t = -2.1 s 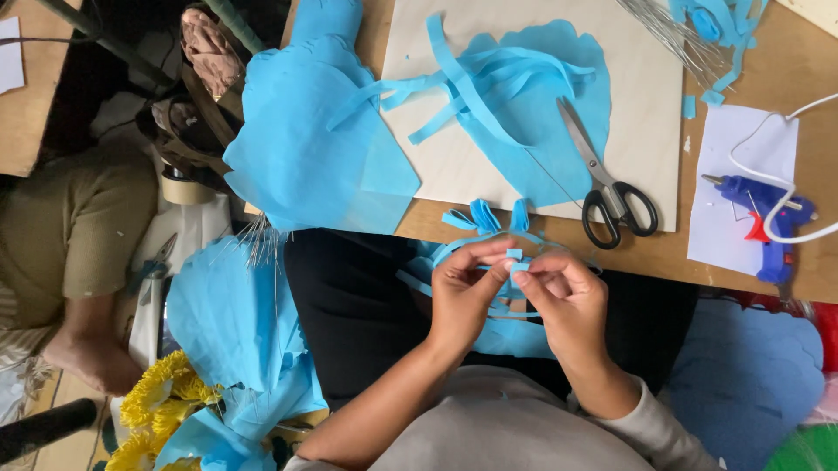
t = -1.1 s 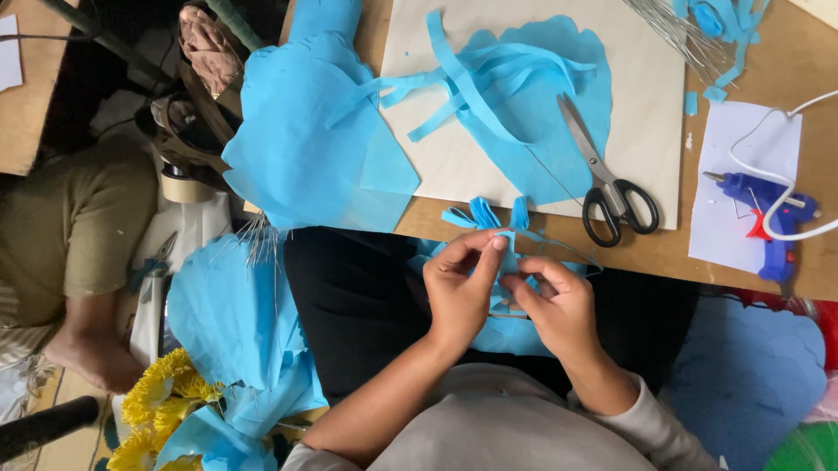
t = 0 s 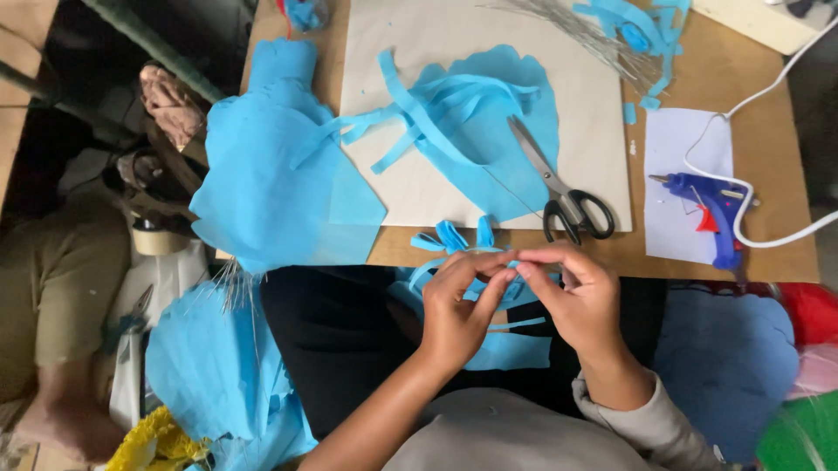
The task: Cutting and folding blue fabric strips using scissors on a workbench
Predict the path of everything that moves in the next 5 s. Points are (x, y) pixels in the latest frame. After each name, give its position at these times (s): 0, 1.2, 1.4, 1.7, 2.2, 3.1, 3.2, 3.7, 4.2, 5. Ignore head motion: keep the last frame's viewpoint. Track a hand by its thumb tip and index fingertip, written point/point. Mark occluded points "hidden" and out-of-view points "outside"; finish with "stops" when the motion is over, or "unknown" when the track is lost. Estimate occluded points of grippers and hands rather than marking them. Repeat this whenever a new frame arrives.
black-handled scissors: (558, 187) (578, 211) (604, 225) (611, 265) (594, 263) (593, 263) (593, 263) (595, 264) (599, 268) (601, 271)
long blue fabric strip: (513, 267) (513, 230) (522, 229) (567, 210) (594, 215) (599, 218) (599, 218) (595, 218) stops
left hand: (514, 269)/(511, 252) (514, 203)/(516, 201) (527, 202)/(526, 199) (563, 211)/(562, 207) (581, 224)/(586, 216) (587, 230)/(590, 223) (588, 229)/(590, 225) (584, 227)/(589, 225) (589, 222)/(591, 224) (580, 226)/(585, 221)
right hand: (515, 268)/(520, 256) (590, 247)/(589, 215) (619, 271)/(606, 227) (578, 317)/(581, 268) (569, 304)/(574, 266) (563, 302)/(575, 264) (564, 303)/(575, 267) (569, 302)/(576, 266) (577, 307)/(578, 274) (583, 313)/(579, 278)

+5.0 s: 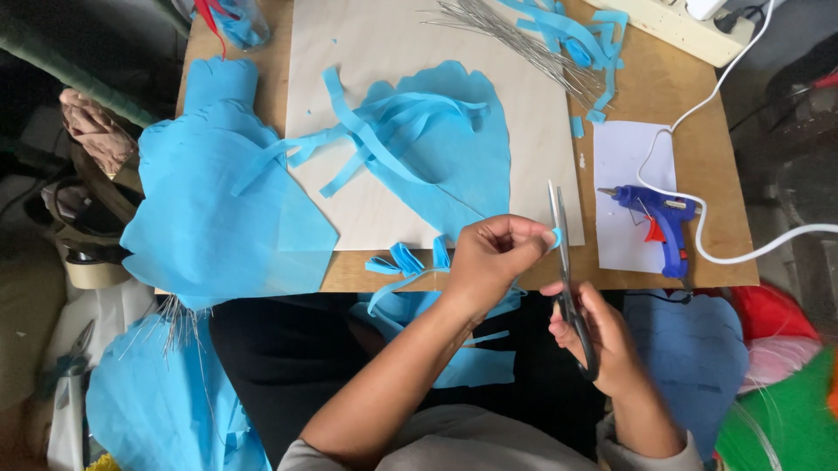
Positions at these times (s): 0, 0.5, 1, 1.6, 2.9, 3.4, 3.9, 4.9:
black-handled scissors: (567, 285) (580, 289) (583, 289) (581, 290) (632, 288) (602, 286) (572, 243) (554, 210)
long blue fabric strip: (555, 238) (555, 245) (562, 244) (556, 245) (329, 202) (302, 72) (300, 92) (300, 92)
folded blue fabric strip: (440, 253) (440, 253) (440, 253) (440, 253) (440, 253) (440, 253) (442, 254) (476, 244)
left hand: (544, 244)/(549, 238) (537, 249)/(549, 240) (547, 249)/(547, 231) (543, 245)/(521, 227) (355, 125)/(308, 96) (435, 84)/(431, 58) (424, 252)/(439, 247) (487, 248)/(476, 239)
right hand: (551, 328)/(547, 292) (569, 336)/(565, 301) (575, 336)/(566, 303) (570, 335)/(564, 305) (625, 329)/(621, 306) (592, 332)/(589, 307) (569, 284)/(597, 247) (474, 290)/(476, 273)

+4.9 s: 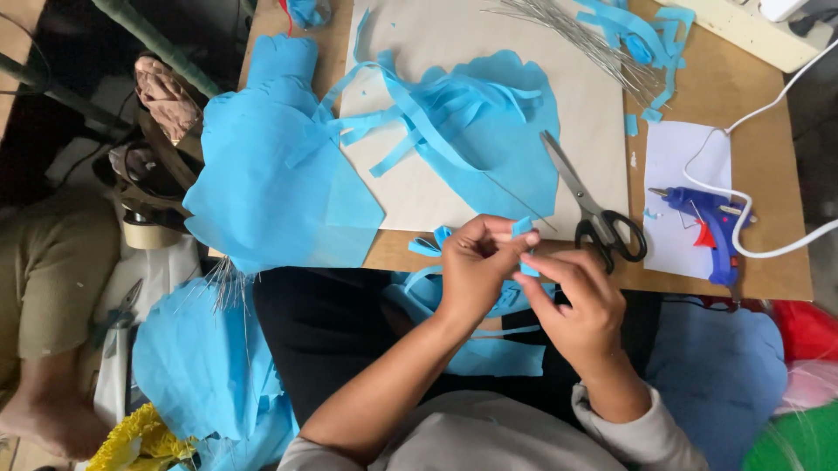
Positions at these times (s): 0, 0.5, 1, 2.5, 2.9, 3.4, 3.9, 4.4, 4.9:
folded blue fabric strip: (524, 233) (549, 270) (519, 296) (404, 239) (434, 249) (449, 230) (406, 229) (427, 238) (339, 268)
folded blue fabric strip: (444, 237) (444, 237) (444, 237) (470, 233) (490, 212) (486, 229) (460, 245) (479, 253) (525, 253)
folded blue fabric strip: hidden hidden hidden hidden hidden hidden (496, 232) (490, 180) (490, 180)
left hand: (535, 237)/(523, 228) (528, 284)/(526, 285) (467, 296)/(463, 293) (394, 246)/(398, 260) (458, 251)/(452, 245) (471, 232)/(465, 233) (438, 228)/(427, 227) (470, 252)/(452, 242) (371, 273)/(361, 269)
right hand: (520, 276)/(526, 257) (584, 279)/(588, 274) (611, 318)/(610, 304) (473, 242)/(468, 221) (495, 219)/(495, 209) (505, 236)/(503, 233) (501, 218)/(497, 212) (495, 239)/(498, 233) (683, 217)/(697, 215)

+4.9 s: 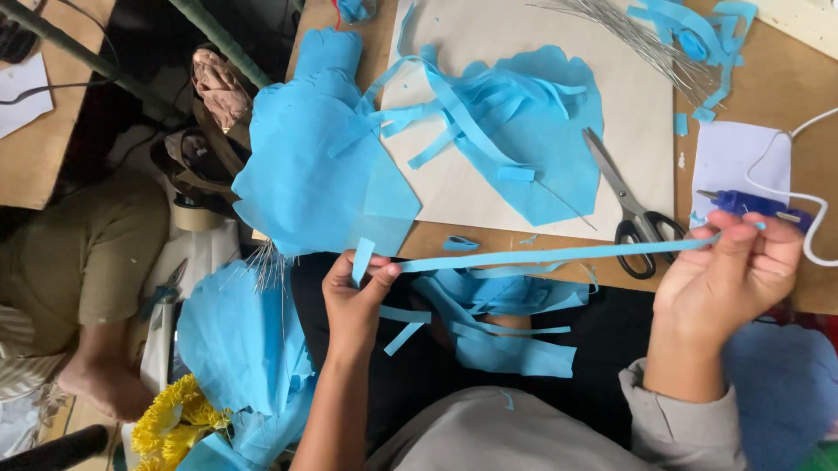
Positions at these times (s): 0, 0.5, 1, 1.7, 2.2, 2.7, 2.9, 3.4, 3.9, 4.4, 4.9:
black-handled scissors: (631, 207) (631, 207) (631, 207) (631, 207) (631, 207) (631, 207) (631, 207) (631, 207) (639, 222) (590, 299) (573, 295)
folded blue fabric strip: (363, 260) (403, 250) (551, 282) (558, 290) (557, 288) (553, 291) (547, 293) (552, 254) (550, 232) stops
folded blue fabric strip: (557, 255) (550, 396) (556, 278) (562, 285) (561, 285) (553, 290) (547, 293) (551, 254) (550, 232) stops
left hand: (395, 267)/(384, 262) (395, 269)/(402, 274) (540, 296)/(542, 288) (566, 307)/(555, 290) (567, 307)/(553, 290) (561, 308)/(549, 291) (563, 303)/(554, 286) (547, 268)/(548, 260) (545, 243)/(545, 245) (550, 245)/(552, 247) (548, 249)/(554, 250)
right hand: (741, 224)/(758, 223) (589, 441)/(571, 448) (549, 293)/(554, 293) (557, 284)/(583, 264) (557, 286)/(573, 271) (548, 290)/(561, 281) (557, 289)/(567, 285) (617, 261)/(634, 232) (640, 264)/(656, 219) (575, 348)/(576, 300) (543, 340)/(557, 299)

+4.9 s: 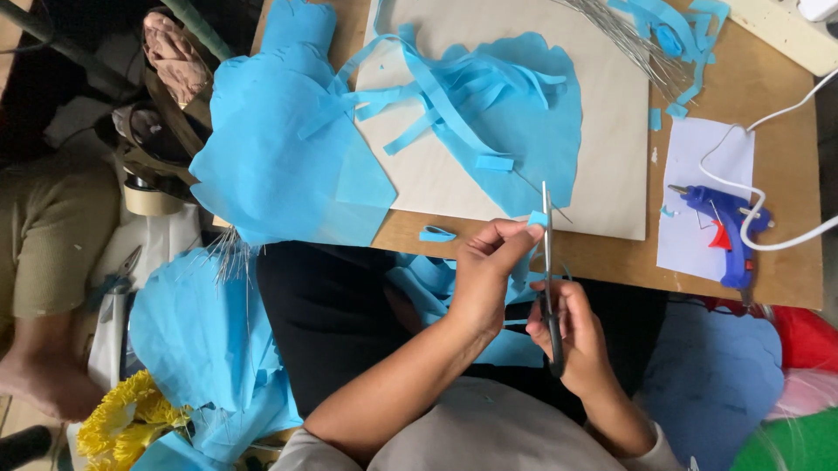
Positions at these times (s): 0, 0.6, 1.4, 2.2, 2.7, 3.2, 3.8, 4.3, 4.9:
black-handled scissors: (549, 281) (556, 284) (571, 292) (591, 320) (632, 334) (625, 306) (598, 205) (596, 192) (602, 188)
folded blue fabric strip: (537, 220) (537, 223) (544, 236) (513, 264) (475, 383) (306, 12) (395, 77) stops
folded blue fabric strip: (537, 220) (537, 223) (543, 236) (513, 264) (475, 383) (306, 12) hidden hidden hidden
folded blue fabric strip: (494, 162) (494, 162) (494, 162) (494, 162) (494, 162) (494, 162) (493, 164) (457, 189) (508, 240)
left hand: (531, 235)/(536, 235) (530, 238)/(532, 234) (533, 248)/(536, 242) (512, 282)/(511, 279) (463, 384)/(470, 380) (476, 0)/outside (483, 169)/(480, 163) (457, 201)/(445, 166) (505, 232)/(511, 230)
right hand: (523, 326)/(536, 286) (537, 331)/(543, 292) (559, 340)/(559, 300) (600, 369)/(593, 327) (646, 384)/(631, 343) (628, 350)/(619, 317) (599, 238)/(613, 207) (602, 228)/(610, 201) (532, 241)/(540, 236)

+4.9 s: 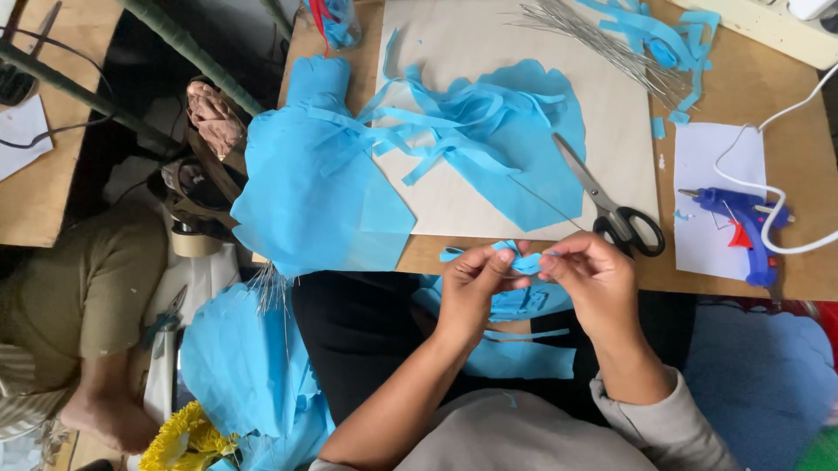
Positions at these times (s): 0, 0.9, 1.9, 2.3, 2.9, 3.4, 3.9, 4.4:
folded blue fabric strip: (519, 259) (508, 264) (325, 315) (313, 292) (512, 283) (518, 284) (489, 270) (462, 259)
folded blue fabric strip: (452, 254) (452, 254) (452, 254) (450, 251) (537, 272) (547, 283) (570, 286) (685, 423)
left hand: (513, 251)/(520, 249) (456, 252)/(463, 248) (168, 308)/(172, 303) (320, 327)/(305, 324) (526, 290)/(521, 270) (548, 291)/(535, 267) (503, 270)/(504, 270) (487, 260)/(472, 232)
right hand: (542, 258)/(550, 253) (560, 259)/(561, 250) (486, 357)/(469, 344) (457, 266)/(449, 237) (536, 279)/(541, 275) (548, 285)/(550, 273) (649, 264)/(641, 260) (710, 385)/(698, 389)

